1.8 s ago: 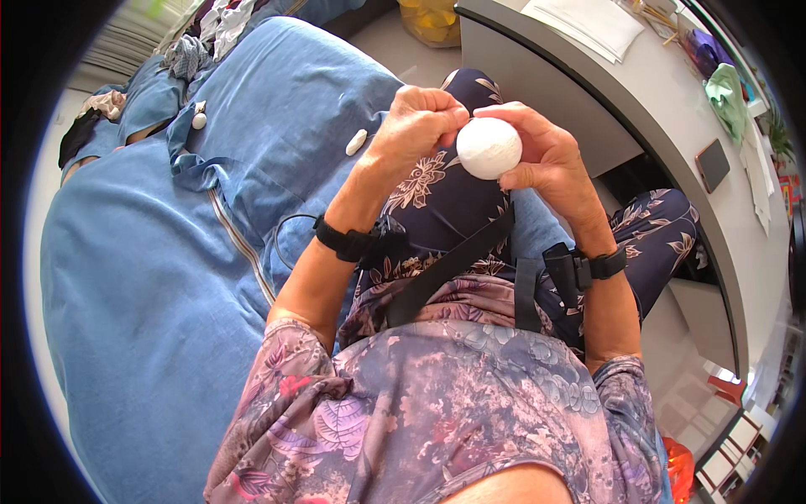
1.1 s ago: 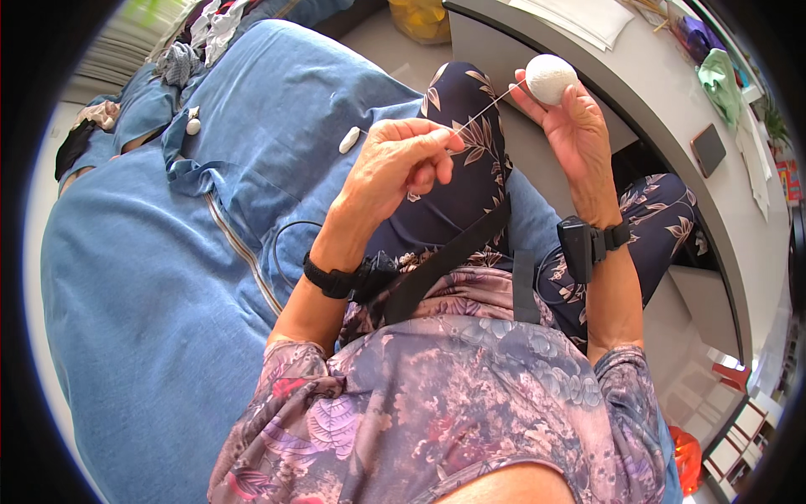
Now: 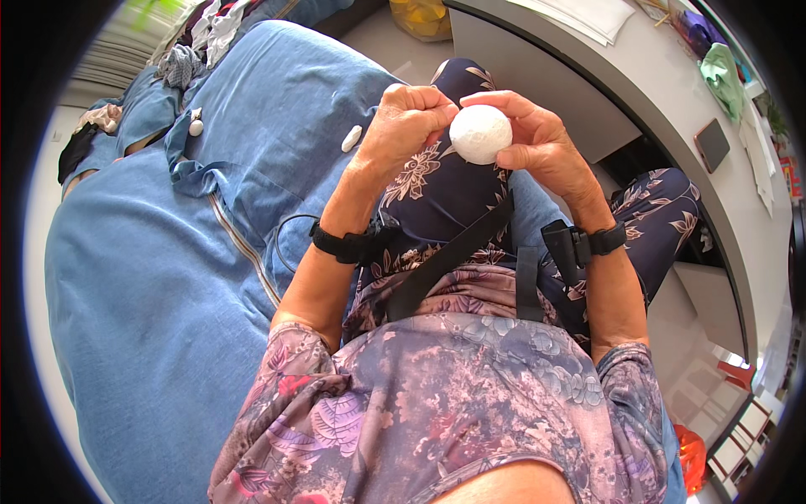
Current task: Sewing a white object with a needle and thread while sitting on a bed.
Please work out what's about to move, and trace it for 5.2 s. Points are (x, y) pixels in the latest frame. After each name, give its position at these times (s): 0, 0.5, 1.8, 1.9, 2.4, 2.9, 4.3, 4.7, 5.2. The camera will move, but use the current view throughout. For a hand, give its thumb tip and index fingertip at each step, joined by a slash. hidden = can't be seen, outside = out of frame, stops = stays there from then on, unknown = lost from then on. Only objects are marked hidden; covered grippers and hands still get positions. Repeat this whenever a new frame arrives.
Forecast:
white ball of thread: (480, 134) (518, 87) (494, 120) (508, 108) (528, 83) (486, 120) (545, 75) (502, 104) (484, 134)
left hand: (456, 105)/(460, 116) (462, 139)/(463, 152) (445, 114)/(451, 128) (440, 113)/(447, 128) (460, 148)/(462, 160) (469, 112)/(471, 126) (468, 158)/(467, 172) (478, 124)/(478, 137) (458, 96)/(461, 106)
right hand: (495, 162)/(472, 100) (545, 94)/(516, 66) (518, 140)/(487, 90) (539, 117)/(500, 78) (564, 86)/(518, 66) (483, 139)/(474, 93) (584, 79)/(538, 62) (500, 117)/(500, 76) (494, 167)/(474, 87)

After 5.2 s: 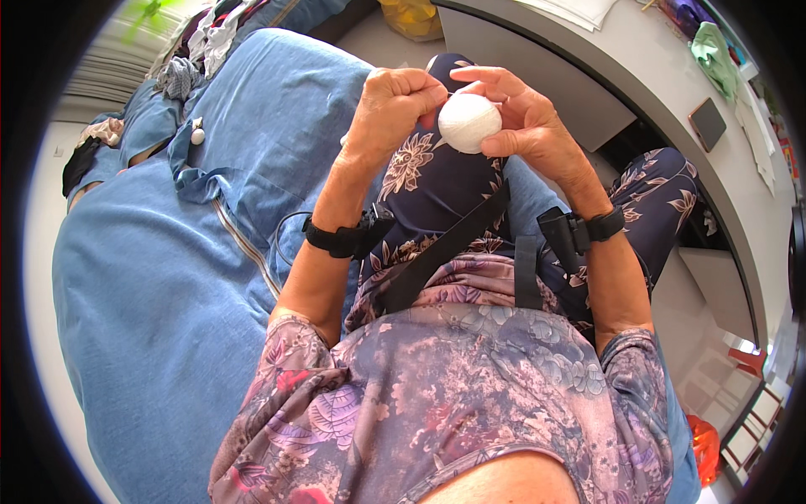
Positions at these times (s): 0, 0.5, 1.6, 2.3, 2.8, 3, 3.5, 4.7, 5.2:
white ball of thread: (470, 122) (526, 68) (456, 173) (456, 130) (406, 69) (418, 55) (417, 77) (400, 89) (436, 78)
left hand: (445, 89)/(448, 98) (445, 117)/(456, 126) (435, 112)/(436, 115) (404, 150)/(410, 162) (384, 141)/(394, 150) (379, 146)/(388, 156) (352, 154)/(356, 166) (372, 137)/(377, 149) (377, 155)/(380, 166)
right hand: (481, 153)/(458, 78) (568, 68)/(510, 48) (466, 199)/(448, 136) (487, 132)/(445, 92) (422, 49)/(403, 54) (438, 37)/(416, 44) (415, 76)/(426, 59) (414, 80)/(401, 71) (443, 73)/(443, 61)

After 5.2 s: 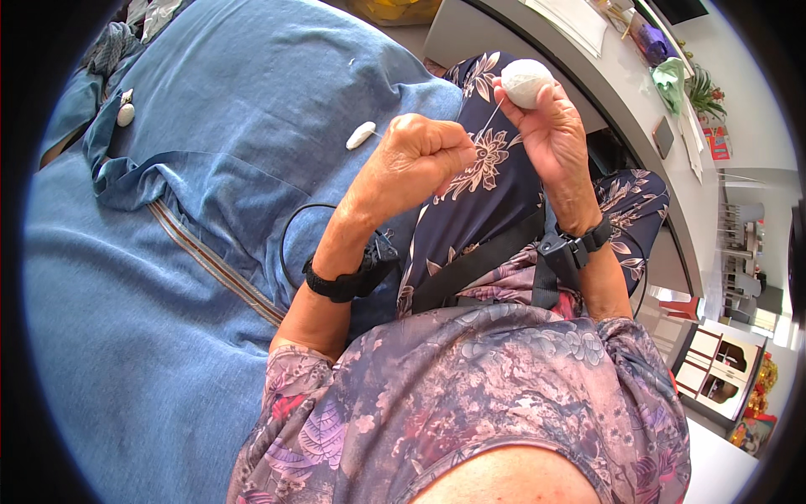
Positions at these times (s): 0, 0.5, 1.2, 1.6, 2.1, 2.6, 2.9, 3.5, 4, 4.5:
white ball of thread: (526, 83) (456, 151) (512, 97) (490, 112) (462, 155) (476, 164) (522, 109) (535, 95) (521, 99) (563, 81)
left hand: (472, 153)/(468, 165) (438, 112)/(440, 120) (458, 138)/(460, 148) (464, 142)/(465, 152) (437, 111)/(443, 123) (443, 120)/(442, 133) (448, 120)/(450, 134) (448, 123)/(450, 138) (382, 82)/(399, 89) (410, 106)/(425, 117)
right hand: (553, 87)/(526, 66) (463, 178)/(449, 108) (551, 105)/(503, 75) (491, 121)/(493, 86) (467, 182)/(453, 119) (500, 195)/(460, 124) (560, 128)/(508, 76) (575, 108)/(523, 74) (552, 109)/(519, 75) (588, 89)/(563, 71)

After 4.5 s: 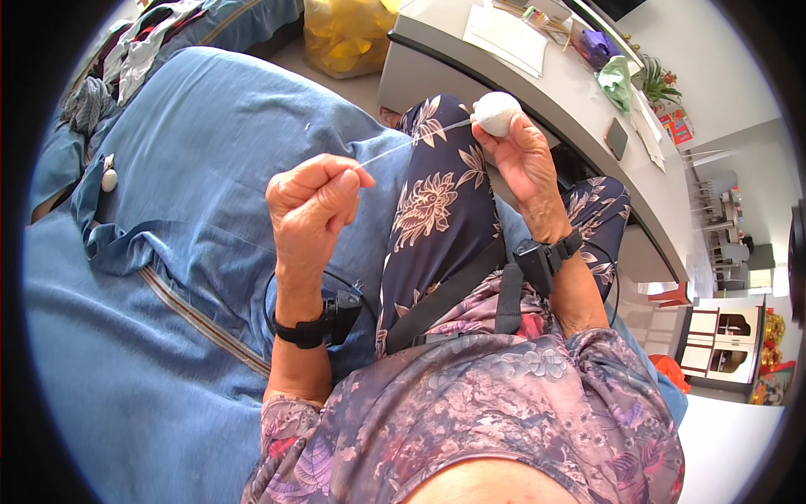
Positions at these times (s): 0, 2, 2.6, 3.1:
white ball of thread: (497, 113) (501, 267) (564, 50) (499, 86)
left hand: (350, 173)/(365, 180) (228, 160)/(235, 164) (312, 161)/(317, 172) (380, 204)/(381, 211)
right hand: (522, 116)/(498, 103) (555, 302)/(461, 230) (616, 81)/(541, 18) (510, 86)/(501, 71)

